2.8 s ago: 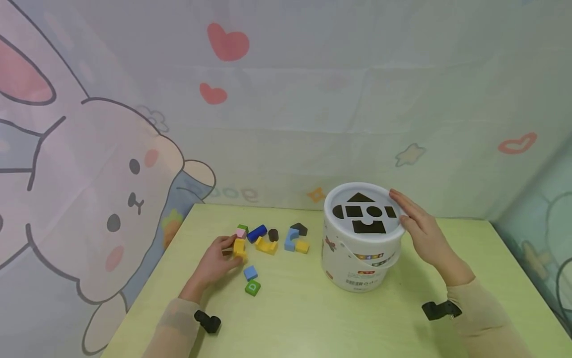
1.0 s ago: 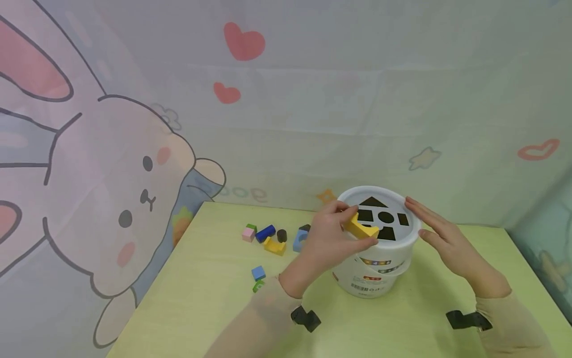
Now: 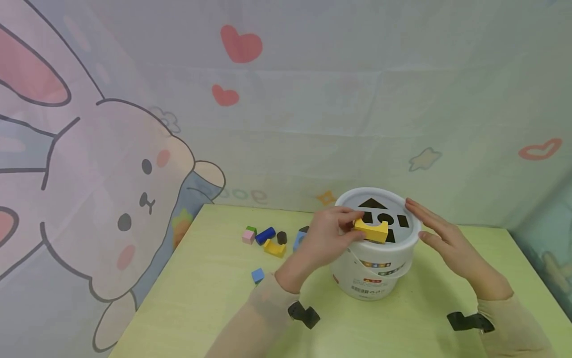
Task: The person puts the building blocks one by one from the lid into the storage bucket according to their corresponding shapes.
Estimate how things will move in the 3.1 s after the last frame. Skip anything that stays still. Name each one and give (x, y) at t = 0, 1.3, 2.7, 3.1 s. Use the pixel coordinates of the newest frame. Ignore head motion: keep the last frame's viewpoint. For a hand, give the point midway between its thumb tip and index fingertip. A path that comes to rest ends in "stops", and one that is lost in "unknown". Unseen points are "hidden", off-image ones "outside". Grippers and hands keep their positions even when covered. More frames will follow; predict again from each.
left hand: (359, 222) (368, 225) (335, 221) (295, 226)

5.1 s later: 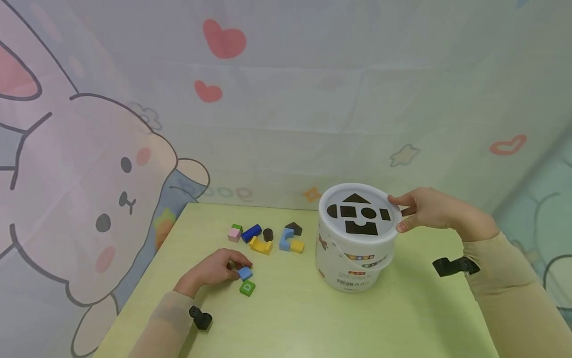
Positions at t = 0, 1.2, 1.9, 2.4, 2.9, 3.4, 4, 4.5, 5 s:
light blue flat square block: (245, 272) (256, 253) (287, 229) (320, 215) (354, 211) (371, 209) (381, 206) (384, 208) (385, 211)
left hand: (246, 265) (256, 248) (284, 225) (315, 213) (348, 207) (368, 207) (377, 202) (380, 204) (381, 207)

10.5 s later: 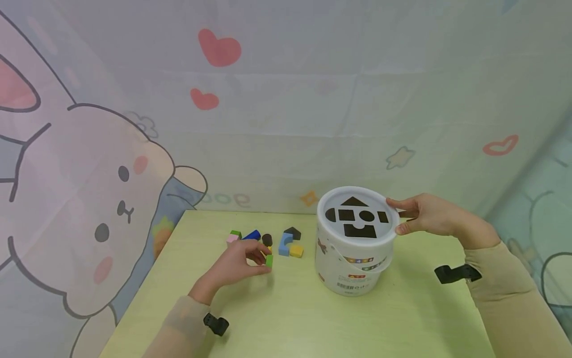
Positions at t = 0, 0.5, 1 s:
green flat square block with letter D: (269, 262) (282, 246) (305, 229)
left hand: (270, 259) (282, 244) (305, 227)

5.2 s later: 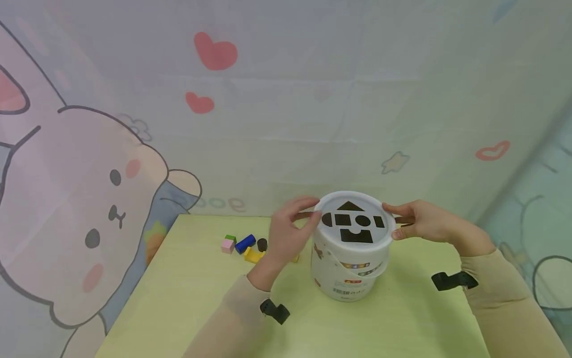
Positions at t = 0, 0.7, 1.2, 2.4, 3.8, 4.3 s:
pink cube block: (227, 246) (227, 245) (227, 244) (227, 245) (237, 231) (265, 228)
left hand: (317, 207) (242, 234) (228, 238) (230, 240) (239, 228) (264, 225)

